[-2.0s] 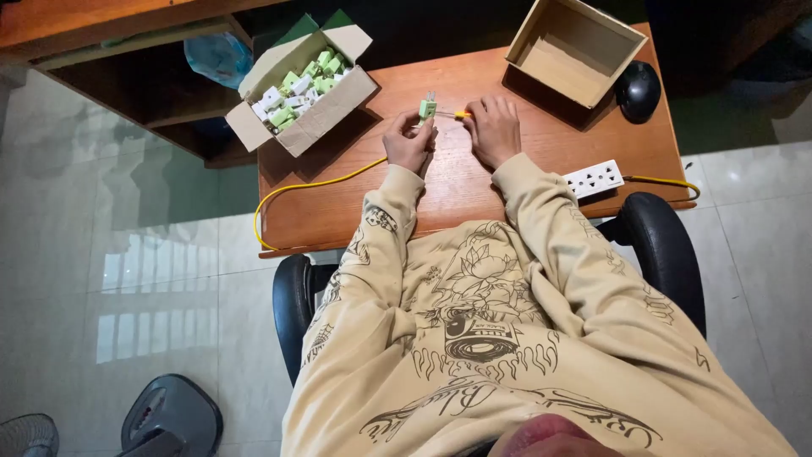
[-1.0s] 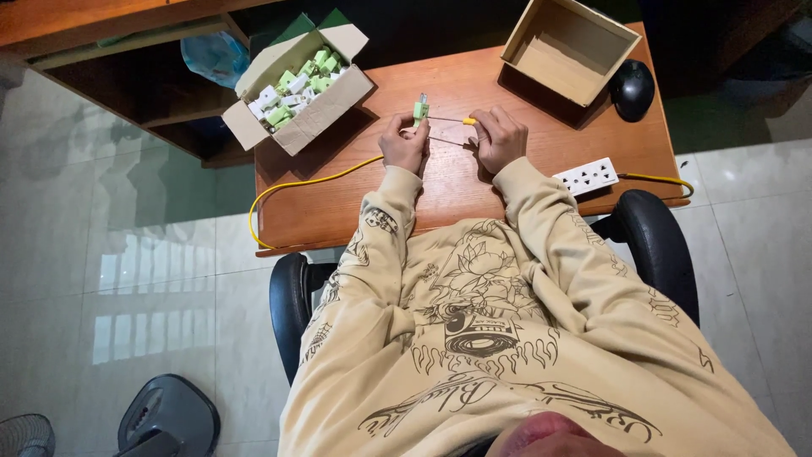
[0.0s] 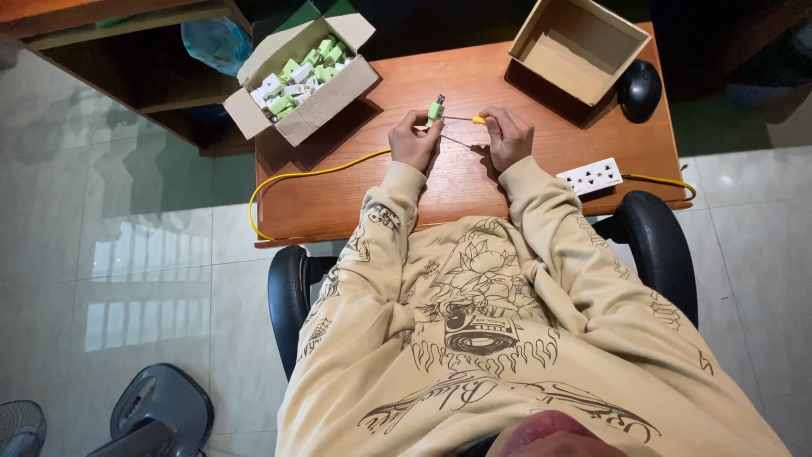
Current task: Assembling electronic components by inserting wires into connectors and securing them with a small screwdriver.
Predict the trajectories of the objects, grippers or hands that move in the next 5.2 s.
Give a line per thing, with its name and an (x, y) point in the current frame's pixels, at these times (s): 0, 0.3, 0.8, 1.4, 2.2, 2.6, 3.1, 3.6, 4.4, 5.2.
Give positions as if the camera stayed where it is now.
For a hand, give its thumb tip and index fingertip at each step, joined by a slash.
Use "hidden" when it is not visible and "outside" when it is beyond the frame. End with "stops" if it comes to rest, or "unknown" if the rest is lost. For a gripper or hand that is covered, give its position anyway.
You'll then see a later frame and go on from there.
right hand: (488, 116)/(479, 114) (489, 108)/(483, 108) (480, 122)/(470, 105) (483, 117)/(471, 106) (482, 119)/(472, 108) (481, 121)/(473, 105) (473, 130)/(479, 97) (472, 132)/(475, 103) (474, 131)/(472, 102) (484, 121)/(486, 92)

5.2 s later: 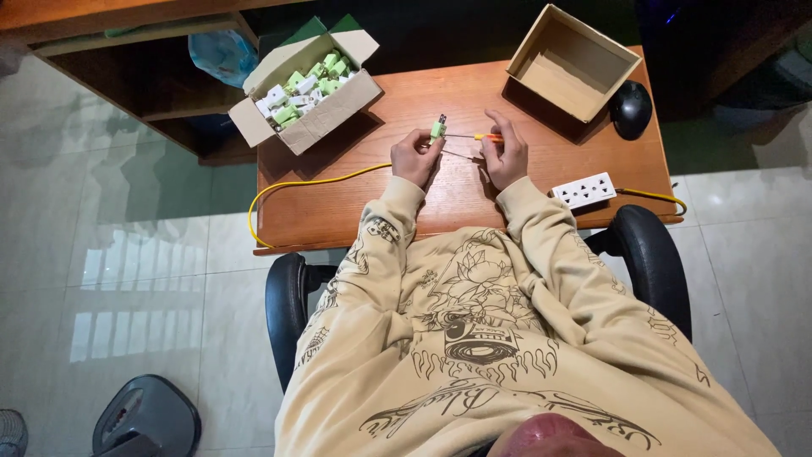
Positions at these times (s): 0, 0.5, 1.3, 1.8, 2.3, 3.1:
white power strip: (584, 192) (584, 192) (584, 192) (584, 192) (584, 192) (572, 164)
left hand: (443, 140)/(436, 131) (443, 141)/(436, 131) (436, 134)/(435, 123) (441, 132)/(432, 114) (444, 141)/(440, 121) (444, 142)/(439, 122)
right hand: (483, 136)/(485, 108) (476, 141)/(485, 109) (478, 147)/(478, 116) (479, 142)/(476, 130) (479, 145)/(481, 119) (557, 171)/(550, 139)

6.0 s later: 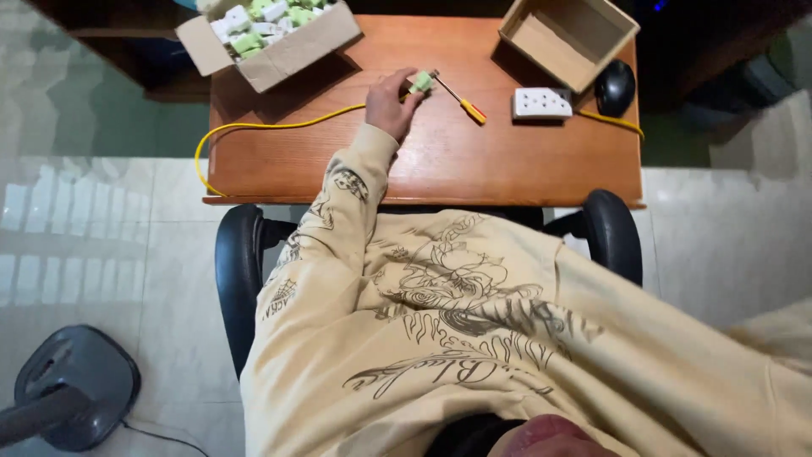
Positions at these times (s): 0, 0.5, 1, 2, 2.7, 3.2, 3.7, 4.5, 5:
green plug body: (421, 83) (435, 83) (421, 85) (428, 84) (442, 83) (434, 93) stops
white power strip: (543, 103) (543, 103) (543, 103) (551, 92) (553, 85) stops
yellow power cable: (273, 126) (292, 127) (277, 143) (283, 139) stops
left hand: (423, 96)/(419, 73) (433, 93)/(429, 72) (423, 95)/(417, 71) (429, 96)/(423, 73) (434, 92)/(429, 77) (425, 87)/(423, 76) (430, 109)/(431, 94) (438, 104)/(435, 96) (437, 97)/(432, 91)

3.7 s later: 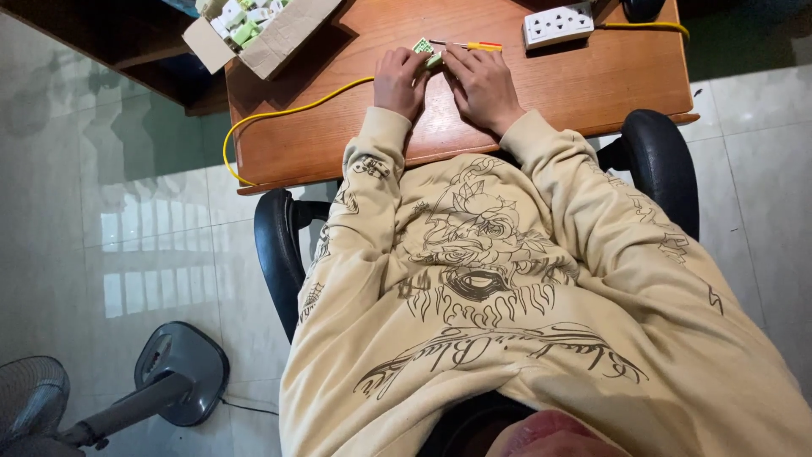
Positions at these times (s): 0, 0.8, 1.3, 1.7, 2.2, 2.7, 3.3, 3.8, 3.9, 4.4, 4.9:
green plug cover half: (422, 46) (418, 44) (418, 42) (414, 41) (405, 34) stops
small yellow and red screwdriver: (468, 44) (468, 44) (468, 44) (468, 44) (468, 44) (468, 44) (468, 44) (465, 27) (454, 33) (445, 48) (445, 45)
left hand: (429, 72)/(428, 55) (436, 66)/(433, 57) (435, 58)/(429, 52) (433, 58)/(427, 49) (431, 57)/(423, 55) (425, 60)/(425, 50) (424, 51)/(429, 43) (408, 40)/(412, 37) (406, 37)/(410, 35) (402, 35)/(402, 30) (403, 39)/(404, 32)
right hand: (449, 81)/(439, 53) (451, 56)/(434, 38) (446, 49)/(432, 46) (441, 46)/(431, 46) (447, 51)/(431, 46) (441, 46)/(434, 46) (430, 47)/(432, 28) (473, 31)/(466, 26) (459, 34)/(456, 31) (449, 52)/(439, 47) (448, 48)/(439, 41)

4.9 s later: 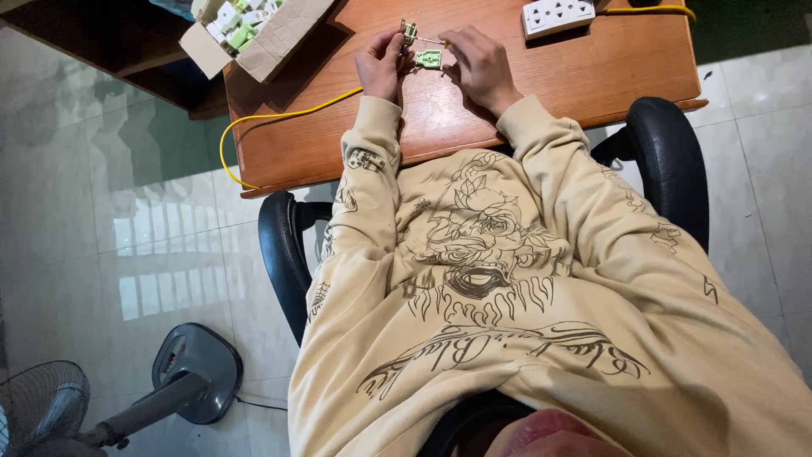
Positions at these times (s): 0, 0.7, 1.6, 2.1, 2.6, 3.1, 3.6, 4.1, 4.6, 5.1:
left hand: (404, 34)/(404, 26) (403, 36)/(404, 29) (402, 30)/(401, 24) (407, 27)/outside (397, 31)/(394, 22) (399, 35)/(399, 25) (399, 36)/(399, 26) (401, 37)/(402, 29) (401, 37)/(399, 25) (405, 38)/(402, 31)
right hand: (451, 42)/(441, 35) (454, 39)/(454, 8) (451, 39)/(449, 3) (457, 21)/(450, 16) (454, 28)/(442, 30) (449, 32)/(438, 37) (452, 31)/(440, 36) (453, 30)/(446, 8) (452, 35)/(447, 8) (453, 36)/(457, 4)

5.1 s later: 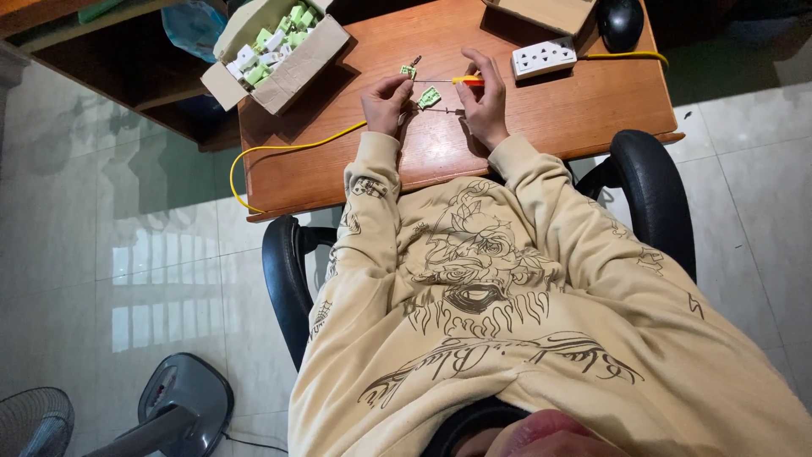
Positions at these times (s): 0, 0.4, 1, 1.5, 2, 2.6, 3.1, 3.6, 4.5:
small yellow and red screwdriver: (453, 80) (452, 80) (451, 81) (452, 78) (452, 83) (447, 96) stops
metal plug prong: hidden hidden hidden (411, 68) (437, 62) stops
left hand: (412, 80)/(410, 74) (413, 80)/(410, 75) (412, 80)/(410, 77) (420, 82)/(412, 67) (403, 75)/(407, 67) (411, 81)/(406, 77) (408, 77)/(405, 70) (403, 77)/(402, 60) (406, 81)/(403, 67)
right hand: (457, 79)/(461, 51) (462, 79)/(463, 49) (457, 82)/(454, 59) (456, 76)/(452, 64) (453, 82)/(451, 75) (601, 21)/outside (609, 19)/outside (609, 17)/outside (606, 25)/(616, 5)

